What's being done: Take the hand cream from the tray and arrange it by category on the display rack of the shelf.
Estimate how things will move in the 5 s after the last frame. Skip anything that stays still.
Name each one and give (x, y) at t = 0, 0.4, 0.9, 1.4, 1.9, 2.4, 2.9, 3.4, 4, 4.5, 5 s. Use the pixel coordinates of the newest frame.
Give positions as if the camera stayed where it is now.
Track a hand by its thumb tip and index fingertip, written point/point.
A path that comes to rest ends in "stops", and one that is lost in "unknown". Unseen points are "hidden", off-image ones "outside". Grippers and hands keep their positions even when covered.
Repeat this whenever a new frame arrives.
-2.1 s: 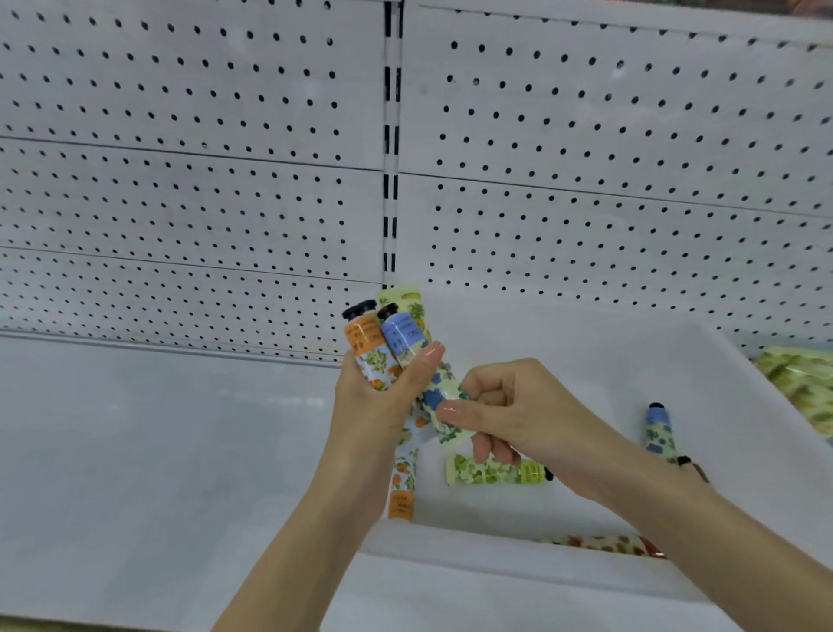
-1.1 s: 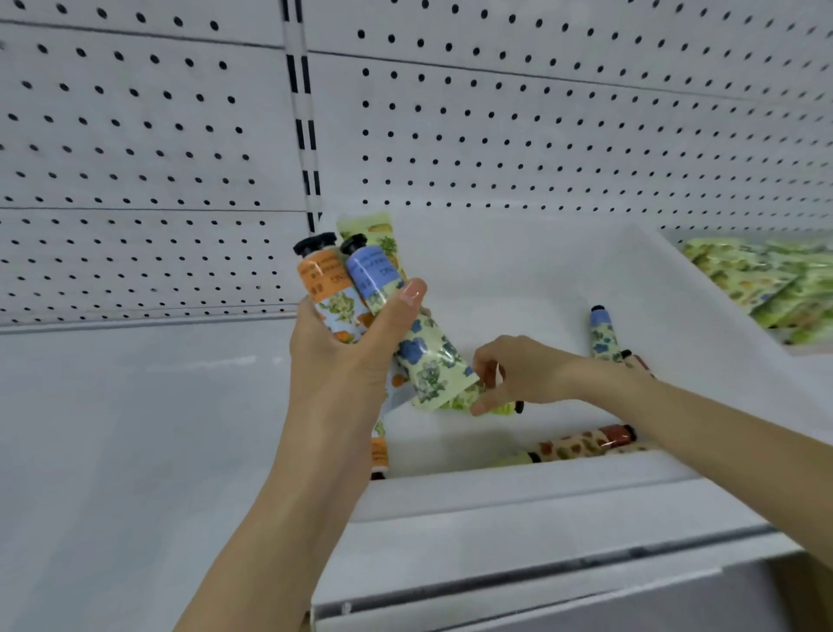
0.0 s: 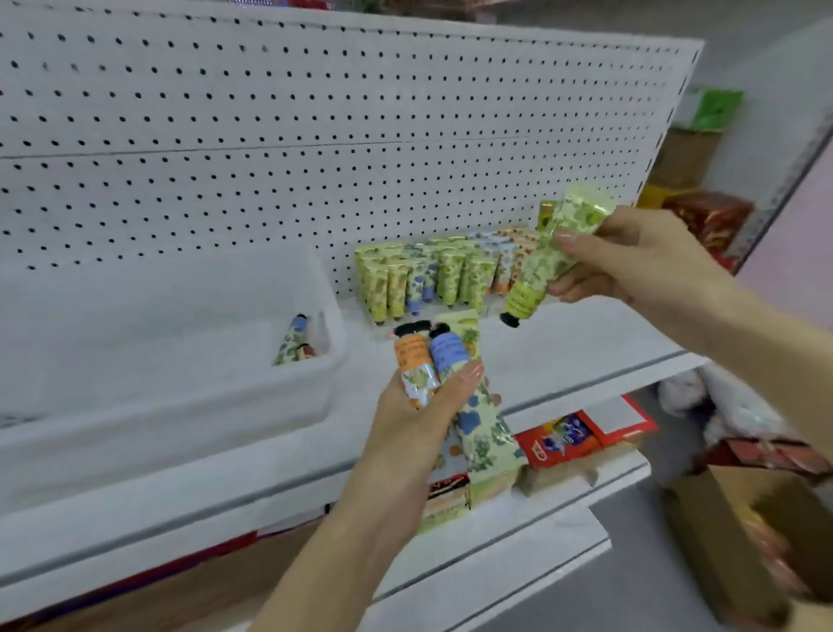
green floral hand cream tube: (553, 254) (577, 289) (513, 258) (467, 274) (462, 286) (462, 283) (464, 272) stops
blueberry hand cream tube: (472, 404) (485, 374) (455, 328) (450, 328) (451, 329) (450, 326) (434, 317) (454, 304) (460, 228) (437, 246) (436, 263)
yellow pineapple hand cream tube: (463, 334) (479, 326) (447, 296) (438, 295) (437, 295) (436, 293) (411, 291) (411, 301) (422, 315) (417, 326) (416, 325)
blueberry hand cream tube: hidden hidden hidden (418, 295) (418, 296) (416, 294) (390, 297) (391, 303) (401, 314) (395, 324) (396, 323)
orange-print pale blue hand cream tube: (420, 383) (448, 364) (429, 325) (424, 326) (425, 326) (423, 323) (402, 326) (401, 326) (408, 336) (401, 346) (401, 345)
left hand: (482, 372)/(475, 365) (496, 353)/(486, 353) (458, 314)/(451, 313) (458, 315)/(431, 309) (460, 313)/(432, 310) (455, 311)/(434, 308) (432, 302)/(419, 306) (430, 298)/(410, 302) (431, 316)/(420, 312) (422, 328)/(410, 320) (420, 329)/(409, 321)
right hand: (555, 236)/(547, 242) (572, 283)/(583, 279) (513, 256)/(523, 250) (463, 265)/(459, 246) (455, 278)/(452, 261) (455, 274)/(453, 256) (464, 313)/(464, 327) (473, 304)/(475, 310) (466, 213)/(466, 209) (434, 226)/(441, 223) (431, 245)/(435, 243)

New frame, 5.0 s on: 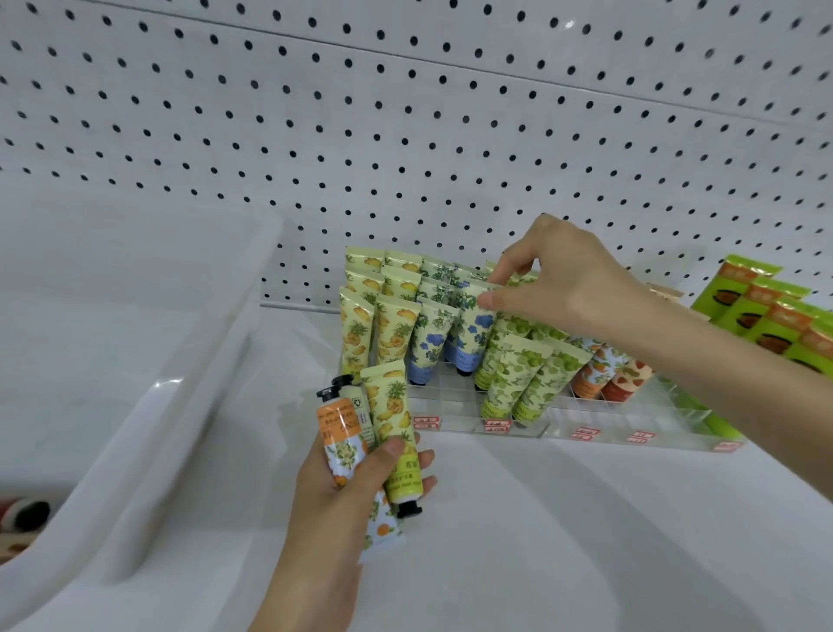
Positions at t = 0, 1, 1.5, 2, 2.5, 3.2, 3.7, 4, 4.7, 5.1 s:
blueberry hand cream tube: (475, 326) (465, 347) (467, 346) (467, 350) stops
yellow pineapple hand cream tube: (394, 430) (393, 432) (416, 427) (451, 441) (373, 351) (348, 366) (353, 365) stops
blueberry hand cream tube: (359, 414) (360, 413) (381, 418) (406, 434) (275, 471) (300, 463) (315, 466) (358, 484) (443, 455) (419, 501)
orange-print pale blue hand cream tube: (349, 461) (350, 461) (369, 463) (391, 485) (240, 519) (262, 509) (274, 507) (310, 522) (337, 509) (328, 505)
left hand: (396, 445)/(387, 415) (400, 441)/(393, 414) (429, 460)/(421, 414) (477, 516)/(439, 423) (343, 507)/(320, 438) (326, 480)/(319, 433) (341, 481)/(331, 429) (388, 511)/(387, 449) (379, 469)/(399, 445) (393, 455)/(387, 425)
right hand: (475, 289)/(487, 286) (462, 318)/(474, 312) (468, 298)/(476, 298) (430, 392)/(441, 381) (376, 325)/(399, 326) (344, 348)/(352, 331) (349, 348)/(362, 331) (369, 403)/(377, 391) (475, 469)/(473, 439) (414, 526)/(418, 499)

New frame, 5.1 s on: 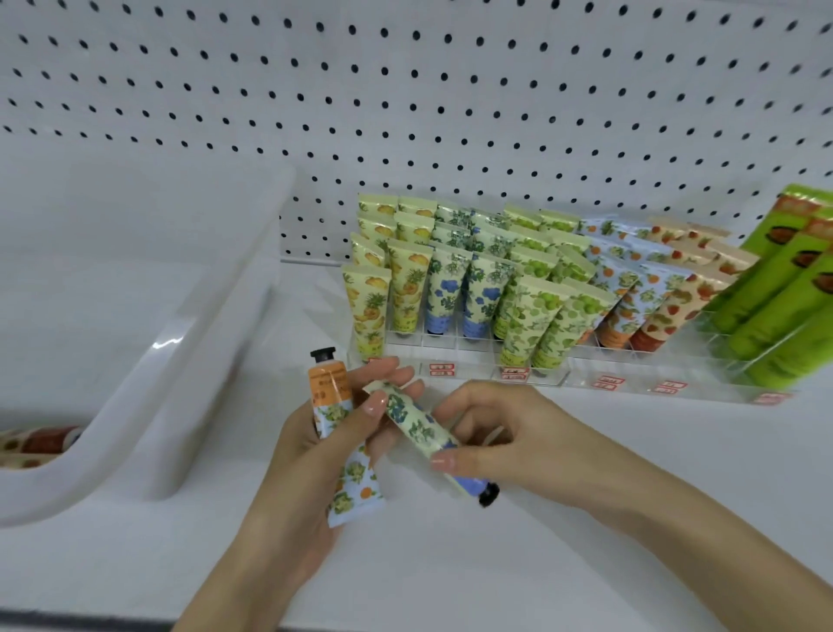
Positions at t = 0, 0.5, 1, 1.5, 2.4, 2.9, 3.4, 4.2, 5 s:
blueberry hand cream tube: (429, 438) (493, 362) (480, 270) (488, 309) stops
orange-print pale blue hand cream tube: (341, 437) (351, 436) (349, 440) (363, 439) (372, 420) (526, 366) (711, 384) (620, 327) (619, 332)
left hand: (401, 392)/(399, 366) (377, 388)/(399, 378) (363, 376)/(390, 382) (376, 387)/(405, 381) (394, 384)/(404, 359) (505, 332)/(489, 272) (669, 422)/(636, 390) (555, 438)/(533, 396) (552, 452)/(530, 402)
right hand: (424, 459)/(429, 436) (469, 374)/(478, 358) (470, 269)/(489, 261) (475, 299)/(486, 271) (481, 287)/(489, 269) (553, 385)/(544, 379) (762, 395)/(729, 376) (624, 318)/(635, 326) (637, 346)/(654, 322)

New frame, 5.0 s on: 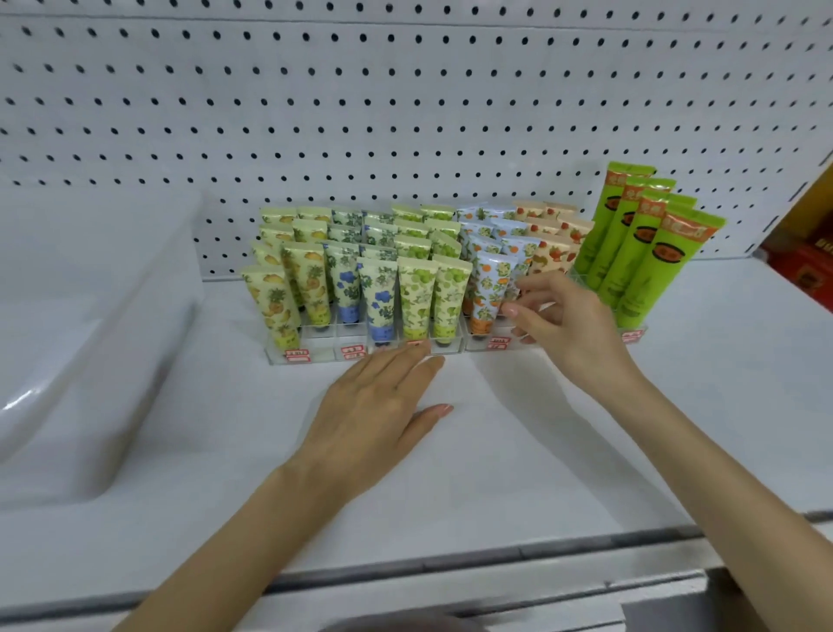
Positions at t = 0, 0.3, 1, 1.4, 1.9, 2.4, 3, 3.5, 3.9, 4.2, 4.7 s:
blueberry hand cream tube: hidden hidden (155, 340) (155, 340) (155, 340) (141, 334) (1, 318) outside outside outside outside
strawberry hand cream tube: hidden hidden hidden hidden outside outside outside outside outside (73, 410) outside
left hand: (441, 401)/(429, 366) (422, 427)/(405, 372) unknown
right hand: (502, 304)/(513, 283) (498, 346)/(489, 314) outside outside (9, 344)/(129, 317) (78, 319)/(157, 306) outside outside outside (74, 384)/(139, 369) outside

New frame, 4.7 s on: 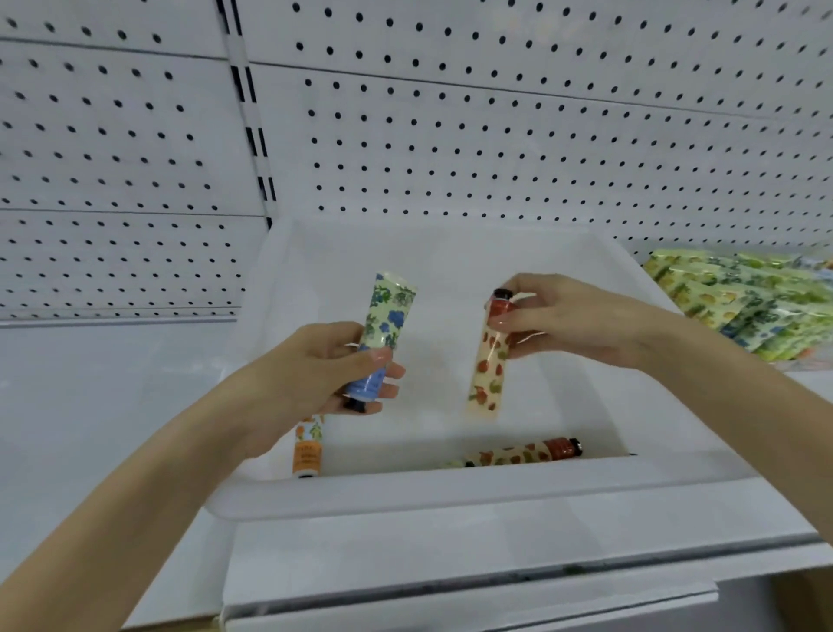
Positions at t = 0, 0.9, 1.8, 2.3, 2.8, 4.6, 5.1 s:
blueberry hand cream tube: (380, 339) (361, 347) (345, 321) (333, 311) (371, 314) (397, 326) (436, 279)
strawberry hand cream tube: (492, 354) (392, 371) (379, 333) (369, 315) (388, 350) (403, 366) hidden
yellow pineapple hand cream tube: (441, 463) (441, 463) (424, 435) (424, 321) (420, 292) (446, 326) (512, 282)
strawberry hand cream tube: (526, 453) (526, 453) (526, 453) (526, 453) (526, 453) (508, 396) (536, 277)
left hand: (390, 353)/(398, 357) (399, 371)/(401, 367) (399, 354)/(386, 341) (395, 332)/(381, 316) (418, 320)/(428, 328) (445, 328)/(432, 339) (487, 283)/(474, 296)
right hand: (488, 323)/(485, 318) (446, 346)/(446, 369) (424, 476)/(419, 471) (419, 381)/(416, 375) (403, 367)/(415, 366) (526, 405)/(526, 397) (524, 302)/(523, 297)

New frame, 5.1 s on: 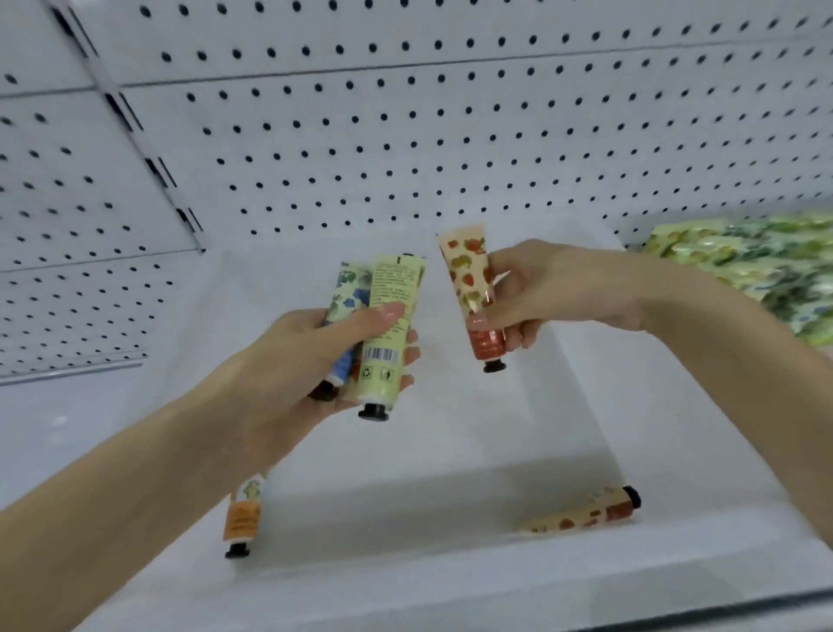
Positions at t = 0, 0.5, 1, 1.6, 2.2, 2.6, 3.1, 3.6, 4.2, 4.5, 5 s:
blueberry hand cream tube: (346, 315) (755, 285) outside outside outside outside outside outside outside (746, 441) (724, 443)
strawberry hand cream tube: hidden hidden hidden hidden hidden hidden hidden hidden outside (782, 440) (758, 438)
yellow pineapple hand cream tube: (388, 334) (808, 245) outside outside outside outside outside outside outside outside (787, 303)
strawberry hand cream tube: (474, 296) outside outside outside outside outside outside stops
left hand: (396, 318)/(403, 326) (776, 222)/(814, 263) outside outside outside outside outside outside outside (794, 445)/(765, 421) (773, 443)/(746, 414)
right hand: (466, 326)/(470, 316) outside outside outside outside outside outside outside outside outside (797, 294)/(801, 275)

